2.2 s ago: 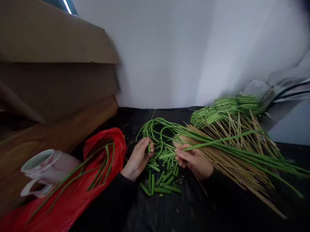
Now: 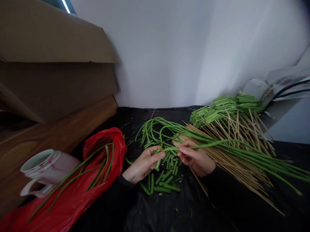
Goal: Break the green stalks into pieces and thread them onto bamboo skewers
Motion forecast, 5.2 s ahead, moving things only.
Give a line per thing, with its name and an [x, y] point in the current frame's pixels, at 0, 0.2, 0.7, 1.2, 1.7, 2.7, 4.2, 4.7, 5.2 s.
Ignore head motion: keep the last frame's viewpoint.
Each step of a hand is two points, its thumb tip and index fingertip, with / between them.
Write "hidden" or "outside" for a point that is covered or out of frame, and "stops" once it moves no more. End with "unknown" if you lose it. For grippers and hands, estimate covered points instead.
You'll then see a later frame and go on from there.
long green stalk: [222, 142] [223, 148] [223, 148] [213, 145] [204, 140] [205, 145] [197, 145] [197, 147] [199, 156]
left hand: [168, 154]/[162, 156] [162, 145]/[157, 152] [156, 140]/[153, 149] [169, 156]/[169, 165] [167, 154]/[163, 157] [174, 167]/[169, 167] [173, 167]/[168, 167] [168, 153]/[164, 156] [161, 143]/[156, 152]
right hand: [180, 147]/[181, 149] [174, 154]/[175, 153] [173, 155]/[175, 154] [172, 160]/[174, 161] [178, 149]/[180, 150] [170, 159]/[174, 163] [179, 148]/[180, 149] [179, 148]/[179, 148] [171, 158]/[169, 154]

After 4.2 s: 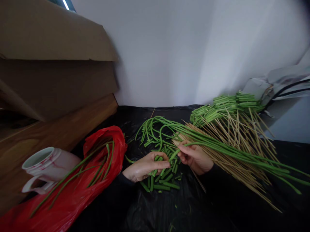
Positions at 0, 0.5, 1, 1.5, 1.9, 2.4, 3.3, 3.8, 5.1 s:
long green stalk: [196, 144] [196, 145] [199, 154] [195, 144] [194, 151] [191, 138] [200, 143] [196, 143] [191, 147]
left hand: [172, 165]/[168, 165] [167, 151]/[163, 155] [161, 142]/[156, 150] [154, 139]/[153, 146] [175, 166]/[169, 165] [168, 151]/[168, 157] [162, 143]/[161, 150] [167, 149]/[166, 149] [166, 150]/[165, 155]
right hand: [178, 146]/[179, 148] [179, 146]/[179, 147] [171, 156]/[169, 152] [179, 145]/[177, 152] [169, 157]/[172, 161] [179, 145]/[182, 150] [179, 146]/[181, 149] [173, 153]/[175, 155] [175, 153]/[176, 151]

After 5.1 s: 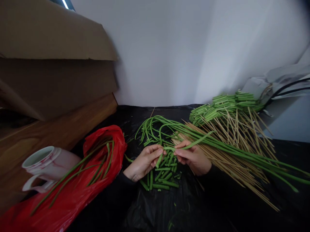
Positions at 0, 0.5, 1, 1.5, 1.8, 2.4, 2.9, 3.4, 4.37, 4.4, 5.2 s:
long green stalk: [190, 146] [185, 150] [179, 145] [184, 150] [181, 154] [177, 153] [176, 153] [170, 149] [171, 149] [171, 149] [169, 148]
left hand: [165, 149]/[164, 154] [168, 153]/[167, 159] [171, 164]/[172, 169] [166, 153]/[164, 154] [153, 141]/[153, 146] [173, 168]/[167, 169] [173, 165]/[169, 167] [166, 150]/[162, 153] [168, 152]/[170, 156] [170, 154]/[171, 156] [165, 147]/[164, 148]
right hand: [174, 152]/[176, 150] [168, 163]/[170, 160] [171, 157]/[169, 157] [175, 152]/[176, 151] [171, 155]/[173, 155] [173, 156]/[173, 155] [173, 153]/[174, 154] [174, 152]/[174, 151] [177, 145]/[173, 146] [177, 145]/[173, 146] [173, 150]/[177, 158]

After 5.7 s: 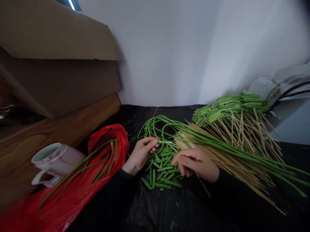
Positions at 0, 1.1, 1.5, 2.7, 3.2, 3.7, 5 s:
curved green stalk: hidden [160, 134] [184, 141] [196, 140] [193, 141] [193, 142] [193, 139]
left hand: [160, 141]/[159, 142] [152, 139]/[152, 139] [165, 146]/[172, 156] [163, 151]/[166, 153] [156, 143]/[157, 149] [146, 145]/[140, 148] [166, 157]/[162, 156]
right hand: [175, 159]/[171, 166] [169, 172]/[167, 172] [181, 145]/[178, 148] [186, 140]/[183, 146] [177, 149]/[177, 153] [177, 148]/[178, 154] [184, 144]/[185, 145]

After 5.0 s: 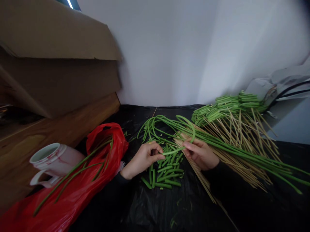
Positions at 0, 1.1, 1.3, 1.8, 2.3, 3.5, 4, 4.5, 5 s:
curved green stalk: [193, 138] [188, 144] [188, 144] [191, 141] [188, 142] [187, 146] [186, 147] [189, 142] [188, 144]
left hand: [166, 156]/[163, 156] [168, 154]/[169, 161] [173, 172]/[170, 173] [160, 144]/[160, 147] [153, 141]/[156, 142] [158, 140]/[155, 145] [168, 153]/[168, 161] [169, 154]/[167, 159] [149, 134]/[149, 138]
right hand: [184, 143]/[186, 144] [178, 158]/[178, 158] [177, 159]/[177, 159] [180, 152]/[181, 150] [179, 157]/[178, 156] [176, 154]/[176, 152] [176, 158]/[175, 156] [185, 145]/[185, 145] [176, 154]/[177, 153]

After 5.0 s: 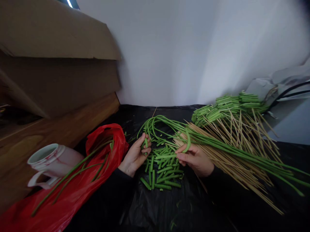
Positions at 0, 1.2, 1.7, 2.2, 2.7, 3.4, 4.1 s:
curved green stalk: [188, 145] [186, 148] [183, 153] [181, 149] [184, 148] hidden hidden
long green stalk: hidden hidden hidden hidden hidden [222, 144] [227, 151]
left hand: [149, 135]/[148, 139] [154, 140]/[153, 145] [174, 165]/[172, 169] [168, 158]/[166, 160] [173, 169]/[169, 168] [155, 139]/[152, 144] [175, 167]/[175, 171]
right hand: [176, 155]/[177, 154] [179, 155]/[179, 152] [175, 167]/[175, 162] [190, 142]/[190, 141] [186, 144]/[187, 143] [179, 153]/[179, 151] [178, 159]/[176, 158]

